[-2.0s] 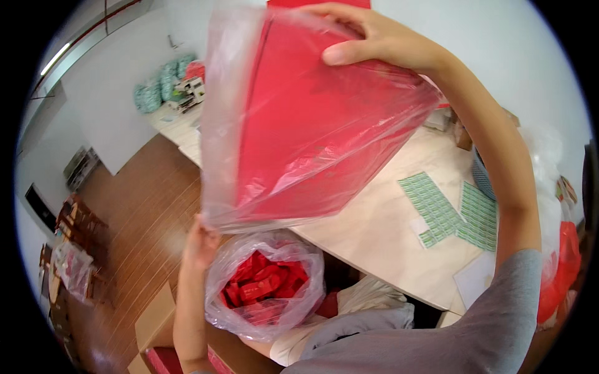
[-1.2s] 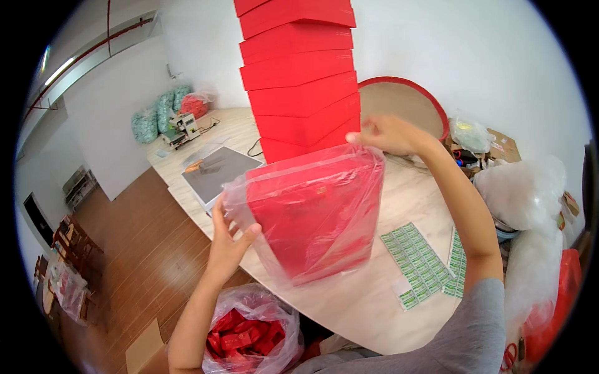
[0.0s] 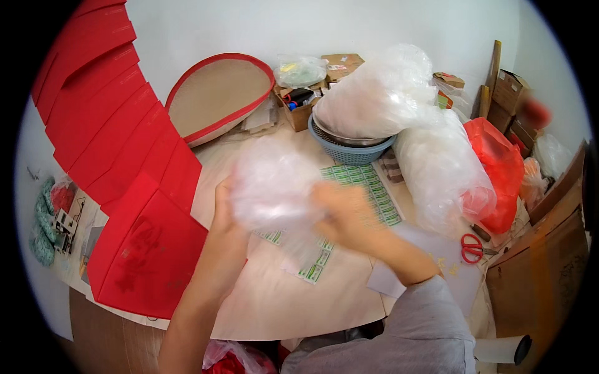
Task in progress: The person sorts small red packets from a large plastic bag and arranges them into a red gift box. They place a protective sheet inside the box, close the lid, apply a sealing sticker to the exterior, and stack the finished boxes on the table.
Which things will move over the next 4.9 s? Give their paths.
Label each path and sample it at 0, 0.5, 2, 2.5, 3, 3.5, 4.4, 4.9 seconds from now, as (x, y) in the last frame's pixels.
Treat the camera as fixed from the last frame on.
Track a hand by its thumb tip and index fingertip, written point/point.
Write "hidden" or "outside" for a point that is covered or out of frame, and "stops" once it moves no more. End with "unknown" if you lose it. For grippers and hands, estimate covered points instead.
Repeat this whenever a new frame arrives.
red gift box with hinged lid: (150, 254) (150, 254) (150, 254) (150, 254) (157, 265) (198, 289) (215, 296) (219, 278)
clear plastic wrapper: (276, 187) (511, 173) hidden hidden hidden hidden hidden hidden
green sticker sheet: (307, 251) (307, 251) (307, 251) (307, 251) (307, 251) (307, 251) (302, 221) (326, 222)
left hand: (250, 200)/(248, 175) (286, 218)/(294, 214) (215, 341)/(221, 335) (219, 337)/(220, 330) (225, 350)/(219, 344) (265, 336)/(222, 340) (209, 363)/(197, 355) (206, 343)/(196, 333)
right hand: (318, 210)/(311, 176) (518, 193)/(524, 188) (448, 184)/(452, 175) (377, 233)/(382, 232) (160, 207)/(162, 177) (208, 202)/(209, 204) (298, 244)/(297, 223) (296, 240)/(291, 228)

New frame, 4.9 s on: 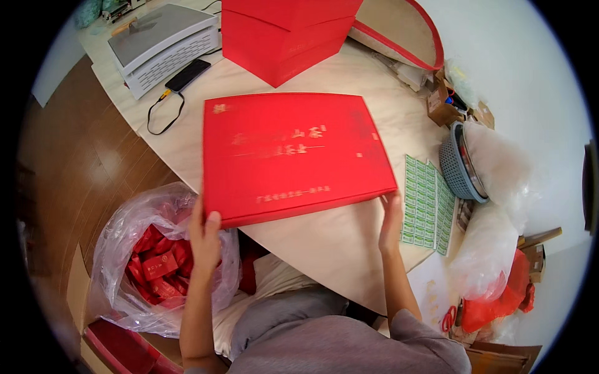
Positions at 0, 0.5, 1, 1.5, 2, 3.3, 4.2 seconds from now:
red gift box with hinged lid: (292, 154) (327, 163) (340, 159) (312, 157) stops
left hand: (212, 209)/(202, 185) (248, 226)/(239, 187) (230, 81)/(217, 56) (208, 58)/(206, 56) (202, 89)/(201, 80) (220, 293)/(217, 287) (168, 294)/(162, 286)
right hand: (400, 197)/(392, 181) (452, 180)/(434, 160) (482, 102)/(471, 82) (309, 182)/(313, 143) (378, 204)/(383, 189) (175, 225)/(151, 206) (179, 271)/(174, 264)

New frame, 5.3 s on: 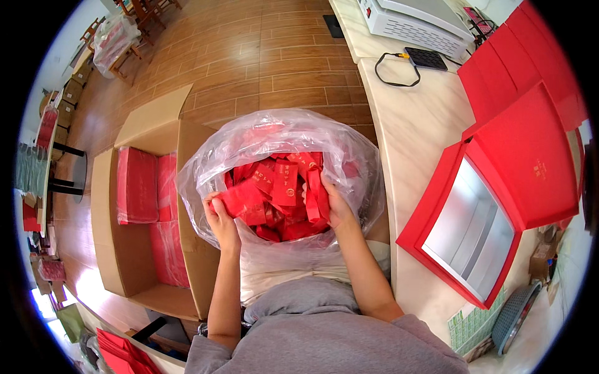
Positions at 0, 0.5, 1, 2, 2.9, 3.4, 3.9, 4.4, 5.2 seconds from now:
bunch of small red packets: (315, 196) (285, 212) (286, 203) (286, 204) (284, 216) (251, 213) (268, 205) (281, 194) (334, 194)
left hand: (215, 198)/(223, 193) (266, 188)/(262, 178) (261, 200)/(253, 190) (298, 228)/(261, 196) (281, 221)/(280, 210) (250, 210)/(245, 200) (271, 206)/(251, 194) (257, 201)/(243, 179) (289, 211)/(300, 182)
right hand: (323, 174)/(304, 179) (284, 187)/(271, 189) (298, 175)/(286, 183) (300, 181)/(304, 182) (306, 183)/(297, 186) (298, 181)/(305, 175) (279, 194)/(282, 185) (295, 197)/(281, 197) (347, 223)/(352, 190)

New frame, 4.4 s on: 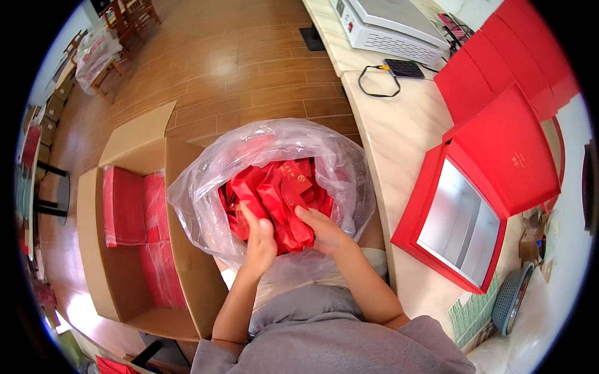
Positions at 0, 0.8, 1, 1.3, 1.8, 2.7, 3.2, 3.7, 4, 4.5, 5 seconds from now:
bunch of small red packets: (278, 206) (332, 201) (455, 197) (454, 187) stops
bunch of small red packets: hidden hidden hidden hidden hidden hidden (266, 200) (293, 235) (308, 215) (277, 205) (273, 203)
left hand: (255, 214)/(238, 194) (290, 221)/(295, 193) (305, 217)/(326, 193) (328, 227)/(339, 218) (311, 226)/(319, 218) (287, 246)/(287, 241) (259, 194)/(247, 191) (277, 189)/(284, 191) (288, 182)/(298, 185) (276, 209)/(268, 202) (280, 212)/(265, 204)
right hand: (293, 208)/(277, 209) (349, 226)/(348, 196) (447, 225)/(462, 203) (452, 206)/(470, 188) (462, 221)/(485, 194) (275, 215)/(274, 183) (284, 233)/(271, 209) (296, 232)/(285, 219) (316, 209)/(305, 195) (293, 210)/(297, 191) (288, 215)/(284, 197)

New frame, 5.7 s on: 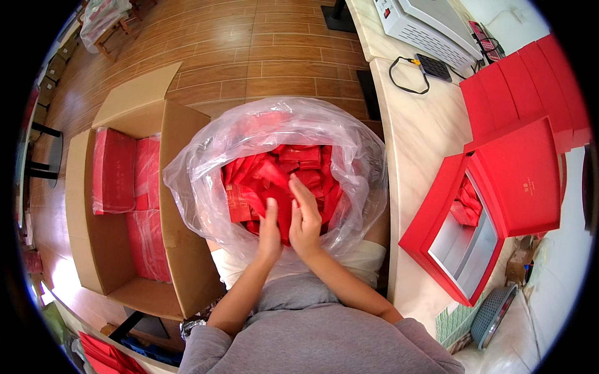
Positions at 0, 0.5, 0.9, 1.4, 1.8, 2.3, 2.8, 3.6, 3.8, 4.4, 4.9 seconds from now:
bunch of small red packets: (274, 194) (249, 219) (249, 220) (285, 239) (301, 273) (345, 241) (456, 219) (449, 213) (447, 211) (461, 225) (461, 225)
left hand: (267, 200)/(277, 192) (245, 212)/(263, 209) (249, 215)/(251, 205) (295, 238)/(269, 208) (310, 273)/(286, 230) (341, 260)/(329, 203) outside/(524, 341) outside/(487, 350) outside/(477, 355) outside (259, 224)/(262, 214)
right hand: (295, 203)/(291, 182) (249, 161)/(245, 153) (264, 167)/(263, 151) (295, 215)/(294, 188) (320, 232)/(299, 226) (371, 264)/(355, 242) (453, 242)/(476, 220) (443, 233)/(480, 207) (440, 233)/(480, 206) (460, 253)/(493, 235) (309, 199)/(314, 181)

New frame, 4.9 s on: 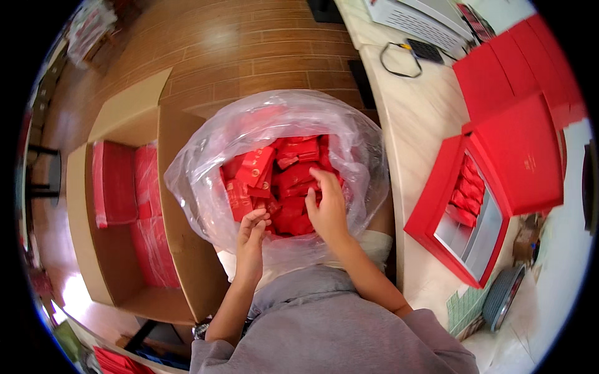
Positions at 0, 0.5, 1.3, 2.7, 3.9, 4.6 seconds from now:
bunch of small red packets: (255, 166) (254, 168) (258, 196) (251, 235) (356, 231) (461, 215)
left hand: (263, 222)/(265, 211) (257, 212)/(258, 201) (253, 182)/(247, 179) (249, 228)/(245, 218) (364, 261)/(346, 198) (365, 233)/(361, 200)
right hand: (311, 191)/(314, 173) (256, 155)/(267, 157) (297, 188)/(301, 179) (250, 204)/(243, 182) (377, 236)/(348, 231) (448, 224)/(472, 212)

